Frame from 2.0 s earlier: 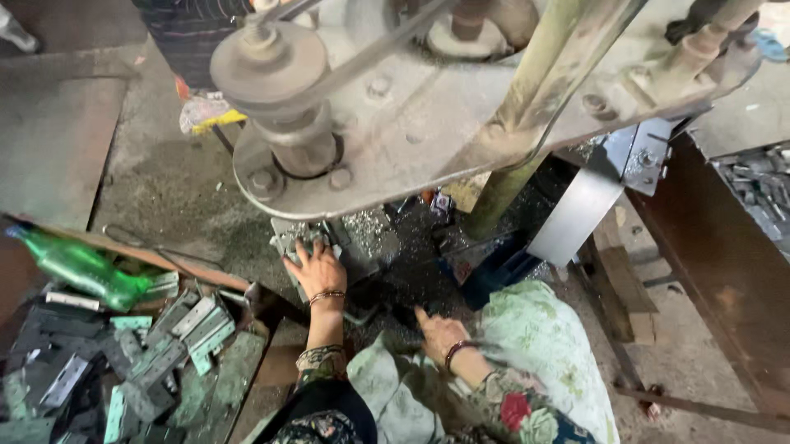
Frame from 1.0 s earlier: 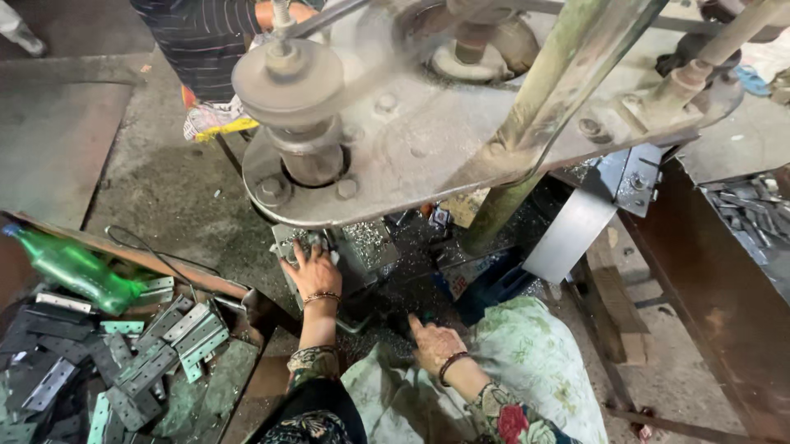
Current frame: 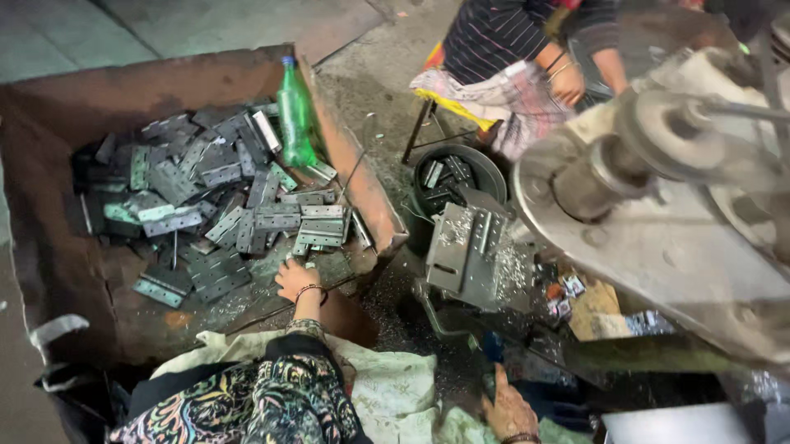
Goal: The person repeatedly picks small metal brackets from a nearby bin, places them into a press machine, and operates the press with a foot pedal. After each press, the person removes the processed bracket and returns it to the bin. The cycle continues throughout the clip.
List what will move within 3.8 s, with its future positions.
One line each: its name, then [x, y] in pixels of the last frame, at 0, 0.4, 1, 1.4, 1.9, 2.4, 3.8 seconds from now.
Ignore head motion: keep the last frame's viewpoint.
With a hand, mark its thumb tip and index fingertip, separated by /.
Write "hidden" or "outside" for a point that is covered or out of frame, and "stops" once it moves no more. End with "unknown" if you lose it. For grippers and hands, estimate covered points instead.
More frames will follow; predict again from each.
dark metal hinge bracket: hidden hidden [262, 267] [314, 222] [459, 270] [464, 255] [465, 241]
left hand: [310, 262]/[287, 250] [230, 266]/[191, 268] [252, 269]/[210, 289] [324, 234]/[289, 222] [460, 317]/[469, 295] [461, 287]/[472, 272] [452, 275]/[456, 261]
right hand: [483, 399]/[503, 363] [491, 404]/[507, 357] [486, 398]/[503, 358] [471, 387]/[487, 350] [465, 382]/[479, 347] [463, 388]/[478, 359] [458, 388]/[475, 359]

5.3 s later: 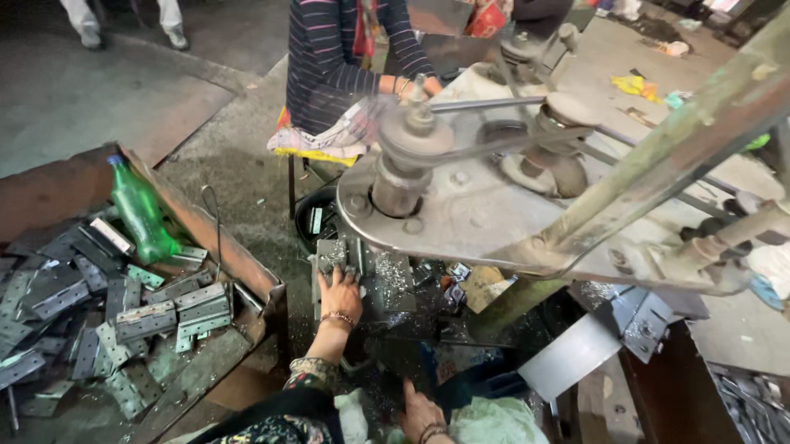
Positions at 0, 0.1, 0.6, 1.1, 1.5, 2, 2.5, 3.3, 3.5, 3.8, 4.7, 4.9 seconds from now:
dark metal hinge bracket: [357, 258] [356, 266] [362, 310] [388, 292] [396, 303] [361, 297] [361, 285] [359, 283] [358, 280] [358, 271] [358, 258] [359, 255]
left hand: [356, 291]/[356, 277] [356, 304]/[353, 294] [359, 335]/[362, 319] [364, 301]/[365, 292] [373, 315]/[376, 305] [343, 314]/[334, 292] [360, 317]/[357, 306] [367, 314]/[360, 311] [362, 313]/[359, 305] [359, 302]/[357, 295] [357, 282]/[358, 272] [334, 288]/[334, 266]
right hand: [396, 418]/[407, 376] [398, 416]/[406, 376] [395, 381]/[407, 350] [406, 310]/[422, 293] [405, 303]/[424, 282] [383, 334]/[375, 314] [394, 402]/[406, 366] [410, 425]/[417, 384] [411, 428]/[417, 384] [409, 430]/[417, 385] [411, 423]/[424, 380] [421, 420]/[432, 376]

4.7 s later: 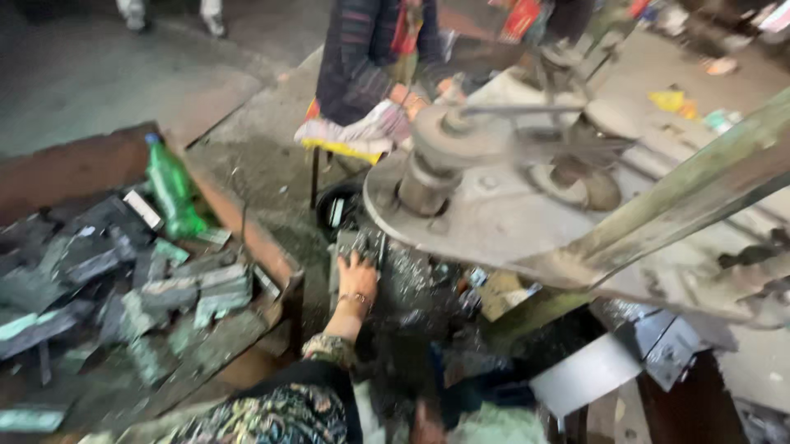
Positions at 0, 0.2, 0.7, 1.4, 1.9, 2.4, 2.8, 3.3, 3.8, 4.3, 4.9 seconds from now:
dark metal hinge bracket: hidden hidden hidden [208, 282] [381, 292] [377, 273] [375, 273] [377, 268] [377, 259] [379, 250] [377, 310]
left hand: [373, 277]/[374, 267] [349, 280]/[352, 258] [177, 355]/[147, 363] [221, 282]/[184, 283] [390, 335]/[392, 313] [378, 311]/[380, 295] [373, 304]/[372, 292] [370, 294]/[371, 283] [372, 280]/[374, 268] [373, 272]/[374, 260] [368, 338]/[374, 319]
right hand: [414, 422]/[431, 381] [424, 420]/[439, 378] [446, 416]/[448, 368] [443, 426]/[445, 383] [424, 417]/[432, 373] [417, 421]/[427, 378] [417, 425]/[426, 384] [423, 426]/[429, 385] [422, 431]/[431, 388] [417, 423]/[432, 384] [417, 402]/[428, 365]

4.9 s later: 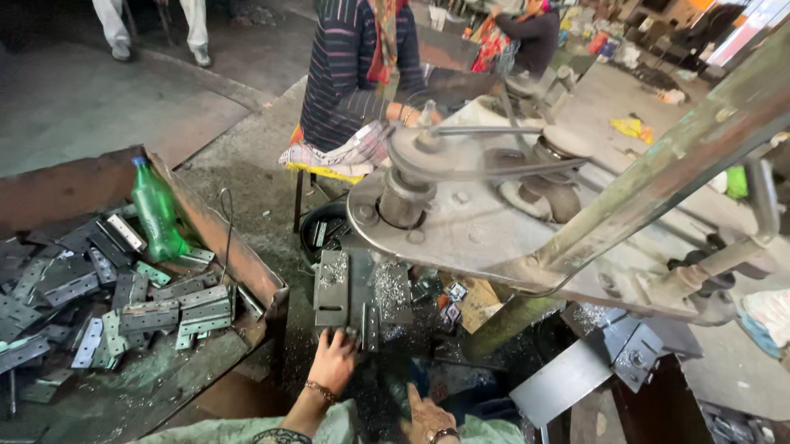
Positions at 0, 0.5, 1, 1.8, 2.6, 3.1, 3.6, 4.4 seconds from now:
dark metal hinge bracket: [360, 327] [393, 303] [364, 310] [361, 300] [361, 280] [359, 274] [361, 266] [367, 268]
left hand: [352, 356]/[358, 336] [365, 318]/[363, 307] [364, 339]/[361, 325] [366, 332]/[361, 326] [359, 314]/[358, 305] [359, 302]/[357, 295] [361, 289]/[360, 282] [68, 382]/[27, 404]
right hand: [402, 419]/[412, 381] [401, 318]/[407, 303] [385, 362]/[388, 332] [405, 438]/[415, 399] outside/[418, 407] outside/[416, 409] outside/[425, 404] [432, 413]/[433, 368]

